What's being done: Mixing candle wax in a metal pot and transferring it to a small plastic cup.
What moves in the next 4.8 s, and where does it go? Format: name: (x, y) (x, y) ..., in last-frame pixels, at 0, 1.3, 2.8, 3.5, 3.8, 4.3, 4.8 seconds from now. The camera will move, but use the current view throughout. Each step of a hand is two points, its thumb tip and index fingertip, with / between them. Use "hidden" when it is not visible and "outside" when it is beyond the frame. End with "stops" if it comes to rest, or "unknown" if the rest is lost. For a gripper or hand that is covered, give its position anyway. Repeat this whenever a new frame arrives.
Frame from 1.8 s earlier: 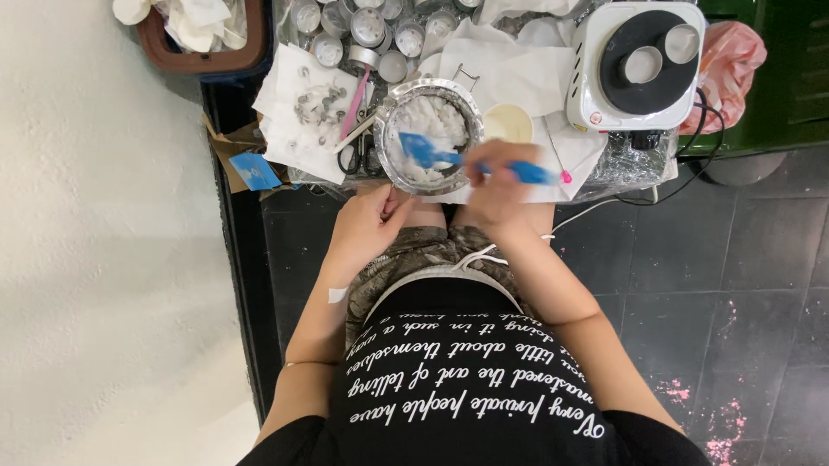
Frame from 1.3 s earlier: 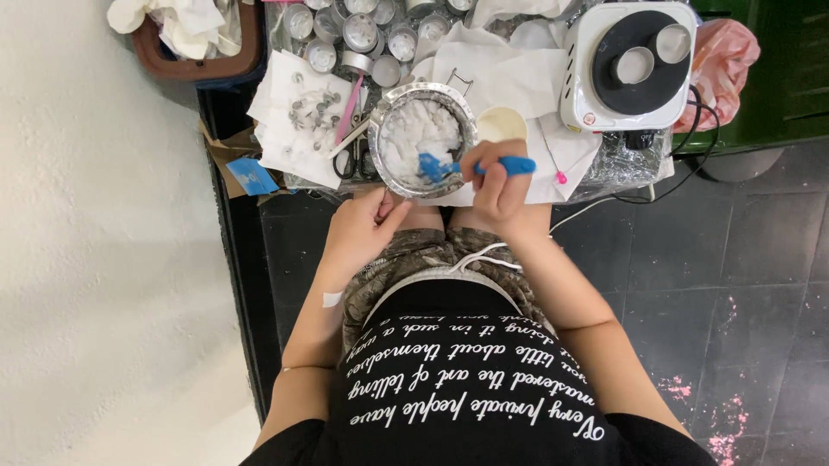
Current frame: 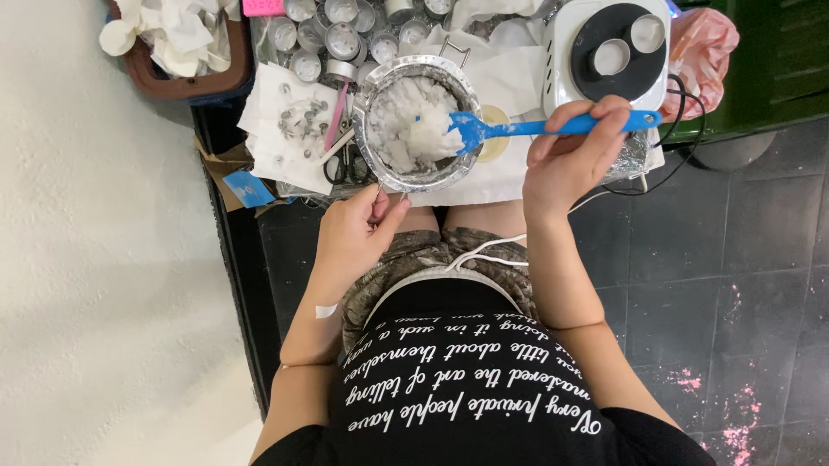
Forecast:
metal melting pot: (417, 123) (381, 127) (386, 129) stops
blue spatula: (551, 127) (517, 167) (542, 148) (545, 138) (552, 133) (552, 112) (559, 113)
left hand: (408, 204)/(374, 221) (378, 201)/(348, 220) (381, 204)/(352, 222) stops
right hand: (628, 119)/(593, 118) (521, 191)/(522, 182) (553, 151)/(551, 146) (552, 137)/(550, 136) (560, 124)/(556, 121) (559, 97)/(548, 95) (572, 98)/(560, 93)

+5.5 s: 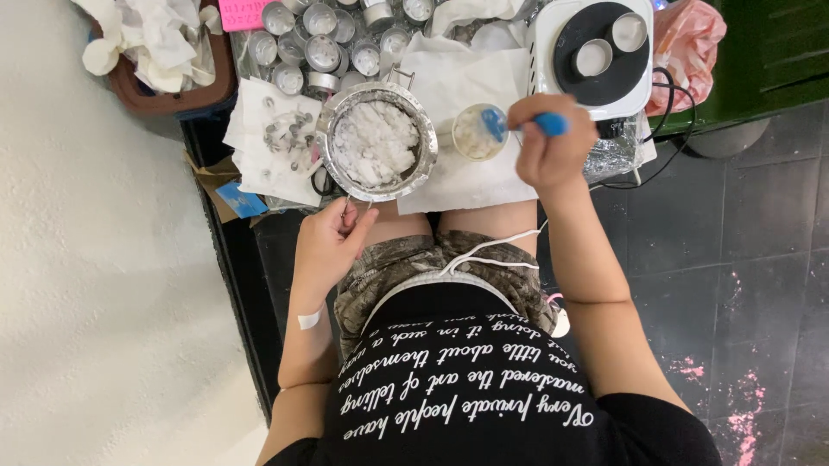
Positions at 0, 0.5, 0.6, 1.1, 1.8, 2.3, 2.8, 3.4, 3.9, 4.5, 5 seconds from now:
metal melting pot: (377, 141) (379, 138) (378, 134) (413, 137) (435, 148) (435, 144) (380, 130) (382, 134) (398, 127) (439, 127) (440, 122)
blue spatula: (522, 124) (565, 111) (591, 115) (523, 151) (510, 133) (520, 137) (601, 131) (557, 164) (559, 148) (508, 157) (526, 155)
left hand: (376, 214)/(345, 232) (379, 212)/(349, 231) (380, 210)/(351, 228) (402, 214)/(372, 230) (423, 230)/(392, 244) (423, 223)/(394, 235) (383, 210)/(358, 230) (383, 208)/(357, 229) (397, 204)/(366, 223) (420, 208)/(390, 220) (425, 207)/(394, 221)
right hand: (527, 111)/(521, 115) (607, 89)/(591, 86) (650, 101)/(627, 97) (571, 182)/(563, 152) (571, 129)/(547, 120) (592, 120)/(566, 119) (681, 144)/(653, 135) (575, 184)/(573, 165) (599, 158)/(589, 143) (563, 173)/(544, 155) (596, 156)/(568, 148)

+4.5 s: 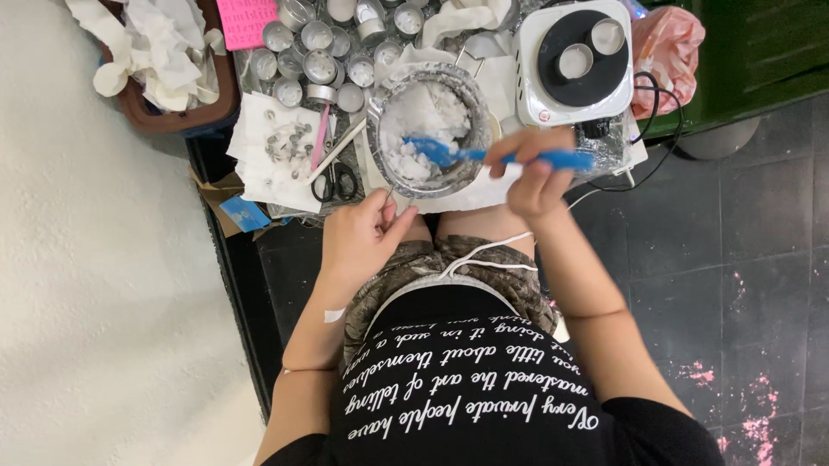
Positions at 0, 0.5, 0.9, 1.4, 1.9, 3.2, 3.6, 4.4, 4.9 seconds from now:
metal melting pot: (429, 131) (430, 126) (412, 132) (367, 139) (377, 134) (384, 114) stops
blue spatula: (496, 155) (516, 154) (565, 133) (565, 151) (528, 151) (536, 160) (559, 140) (541, 165) (522, 155)
small white cup: (494, 129) (494, 129) (494, 129) (494, 129) (494, 129) (474, 126) (477, 133) (477, 143) (472, 144)
left hand: (415, 210)/(386, 223) (419, 208)/(389, 223) (406, 212)/(376, 227) (368, 211)/(343, 229) (375, 206)/(349, 223) (483, 167)/(441, 129) (481, 163)/(439, 125) (473, 174)/(432, 133) (474, 173)/(435, 134)
right hand: (549, 168)/(531, 152) (583, 152)/(556, 146) (644, 137)/(611, 127) (614, 166)/(597, 152) (544, 167)/(547, 162) (569, 169)/(567, 165) (591, 149)/(588, 142) (556, 173)/(556, 163) (563, 149)/(556, 139)

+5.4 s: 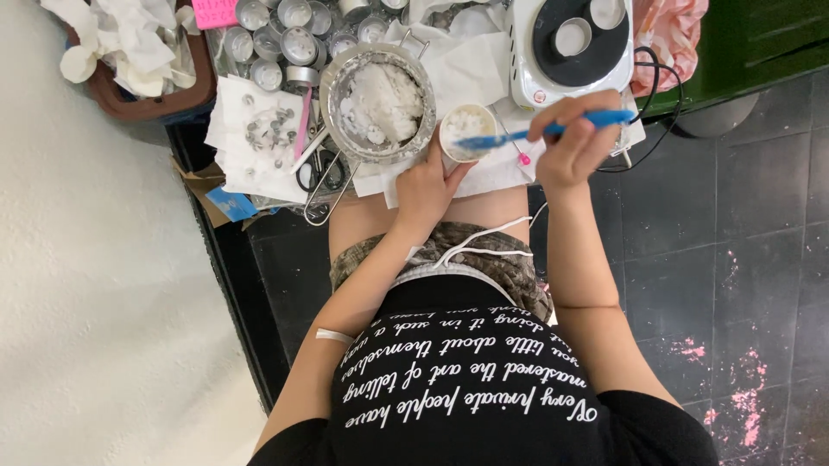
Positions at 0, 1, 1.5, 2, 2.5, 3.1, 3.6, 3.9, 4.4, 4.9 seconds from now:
blue spatula: (543, 131) (517, 118) (506, 131) (504, 130) (514, 131) (525, 137) (521, 142) (527, 147) (525, 136) (513, 145)
right hand: (598, 120)/(578, 108) (543, 115)/(534, 101) (531, 136)/(524, 118) (524, 131)/(517, 116) (529, 119)/(524, 113) (550, 126)/(540, 125) (541, 134)/(535, 131) (537, 141)/(533, 133) (548, 117)/(542, 110) (543, 144)/(533, 136)

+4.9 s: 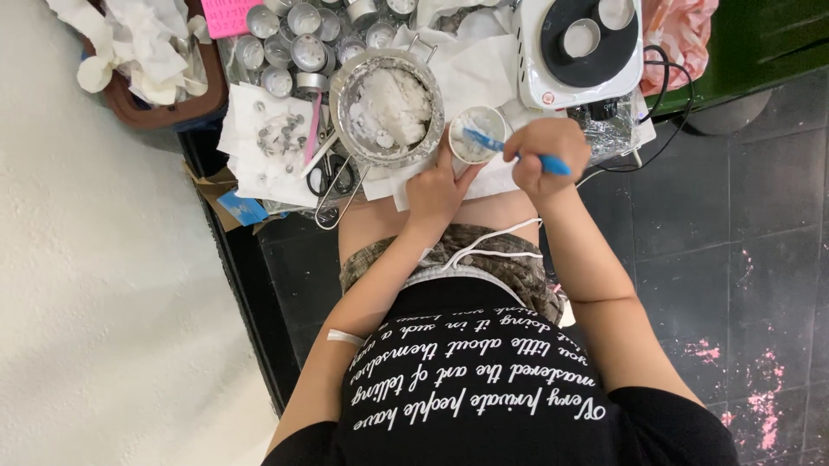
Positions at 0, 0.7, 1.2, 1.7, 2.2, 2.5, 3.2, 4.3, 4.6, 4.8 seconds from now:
metal melting pot: (386, 107) (386, 107) (386, 107) (386, 107) (395, 115) (396, 123) (395, 129) (382, 151) stops
blue spatula: (516, 150) (528, 136) (538, 114) (596, 132) (473, 124) (465, 127) (452, 145) (458, 171) (429, 150) (431, 134)
left hand: (482, 163)/(443, 127) (483, 162)/(442, 126) (485, 163)/(444, 125) (433, 209)/(417, 193) (390, 181)/(371, 182) (393, 188)/(376, 194) (400, 200)/(383, 207) (372, 213)/(366, 200) (377, 211)/(373, 199) (376, 212)/(374, 204)
right hand: (546, 148)/(536, 141) (552, 119)/(545, 118) (583, 79)/(566, 86) (672, 120)/(644, 115) (496, 131)/(494, 124) (501, 126)/(494, 122) (513, 139)/(497, 138) (471, 142)/(454, 172) (468, 119)/(446, 154) (476, 96)/(459, 132)

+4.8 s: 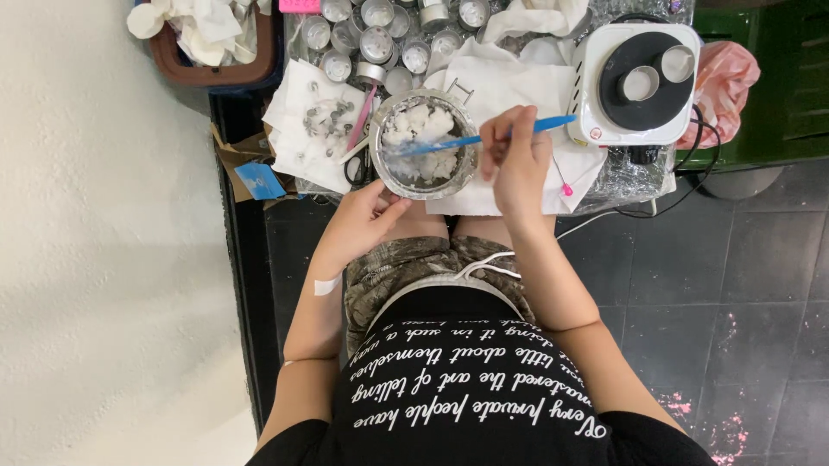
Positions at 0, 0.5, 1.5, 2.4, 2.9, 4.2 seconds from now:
metal melting pot: (425, 144) (433, 130) (441, 121) (453, 121) (424, 114) (440, 102)
blue spatula: (482, 137) (508, 144) (495, 170) (569, 171) (607, 187) (588, 209)
left hand: (407, 204)/(405, 196) (418, 192)/(411, 189) (430, 197)/(424, 191) (434, 195)/(426, 198) (416, 183)/(407, 187) (432, 167)/(423, 172)
right hand: (535, 109)/(508, 140) (539, 145)/(515, 157) (557, 169)/(523, 189) (640, 170)/(602, 188) (670, 199)/(623, 209) (607, 216)/(611, 211)

